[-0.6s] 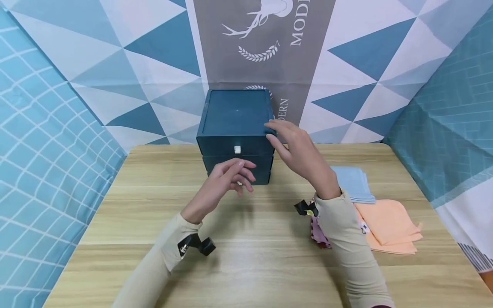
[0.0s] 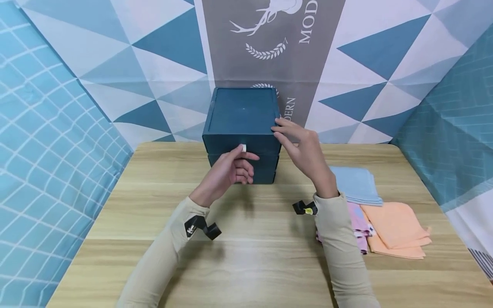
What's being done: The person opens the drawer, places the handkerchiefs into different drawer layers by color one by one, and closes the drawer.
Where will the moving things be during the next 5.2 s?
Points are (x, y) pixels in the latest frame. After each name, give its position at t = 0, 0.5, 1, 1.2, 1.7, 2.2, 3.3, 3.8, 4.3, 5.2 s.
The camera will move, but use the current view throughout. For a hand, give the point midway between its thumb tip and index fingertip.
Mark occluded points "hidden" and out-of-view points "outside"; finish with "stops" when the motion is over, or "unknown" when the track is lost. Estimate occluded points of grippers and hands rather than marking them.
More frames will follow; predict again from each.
dark teal plastic drawer: (243, 143) (242, 142) (243, 142) (243, 144) (243, 149) (242, 155) (243, 168) (243, 173) (242, 179) (245, 196)
left hand: (246, 152) (249, 151) (249, 154) (250, 156) (250, 162) (249, 170) (248, 184) (249, 190) (248, 195) (252, 214)

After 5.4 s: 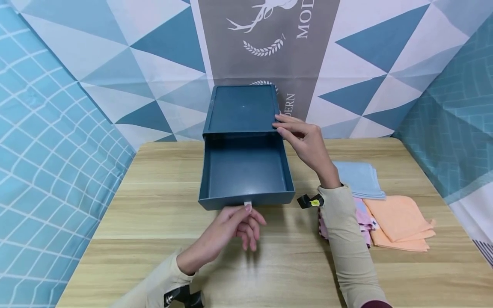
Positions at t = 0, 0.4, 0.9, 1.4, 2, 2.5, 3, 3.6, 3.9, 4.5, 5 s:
right hand: (274, 128) (274, 127) (274, 128) (274, 128) (279, 122) (315, 129) (354, 135) (366, 152) (359, 162) (366, 171) (365, 162)

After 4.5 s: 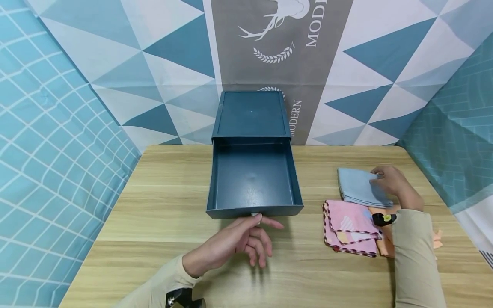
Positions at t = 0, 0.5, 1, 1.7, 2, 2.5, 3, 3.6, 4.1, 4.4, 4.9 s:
light blue folded handkerchief: (363, 187) (363, 184) (363, 185) (365, 181) (366, 178) (366, 170) (362, 165) hidden hidden (345, 158) (350, 156)
right hand: (371, 178) (370, 169) (372, 167) (374, 163) (375, 160) (379, 150) (380, 144) (378, 142) (387, 140) (390, 138) (400, 140)

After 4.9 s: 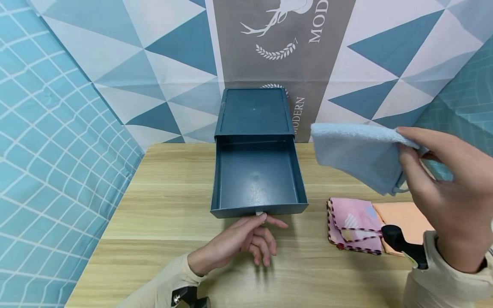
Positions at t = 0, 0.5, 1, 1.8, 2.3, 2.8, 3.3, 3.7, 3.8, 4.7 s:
light blue folded handkerchief: (360, 154) (342, 149) (309, 150) (263, 169) (263, 169) (261, 170) (258, 171) (258, 170) (258, 170) (260, 173)
right hand: (408, 137) (397, 129) (357, 125) (290, 142) (281, 146) (277, 148) (273, 149) (266, 147) stops

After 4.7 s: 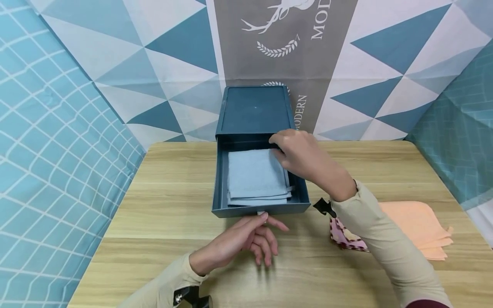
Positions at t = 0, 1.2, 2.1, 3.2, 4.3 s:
dark teal plastic drawer: (260, 209) (260, 209) (263, 205) (260, 193) (259, 168)
left hand: (275, 224) (277, 222) (278, 217) (273, 204) (272, 177)
right hand: (267, 146) (278, 129) stops

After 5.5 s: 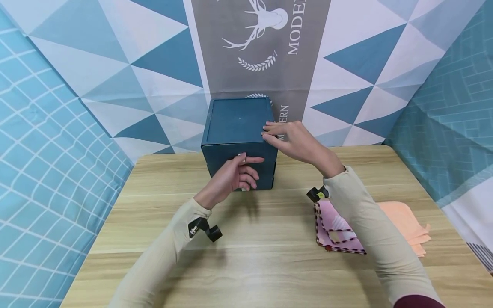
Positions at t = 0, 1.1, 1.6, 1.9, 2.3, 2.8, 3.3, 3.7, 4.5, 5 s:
dark teal plastic drawer: (260, 168) (260, 168) (260, 168) (260, 168) (260, 168) (236, 165) (236, 164) (240, 165) (240, 176) (234, 185)
left hand: (251, 156) (256, 189) (253, 183) (252, 178) (249, 175) (249, 176) (249, 176) (249, 177) (249, 187) (248, 197)

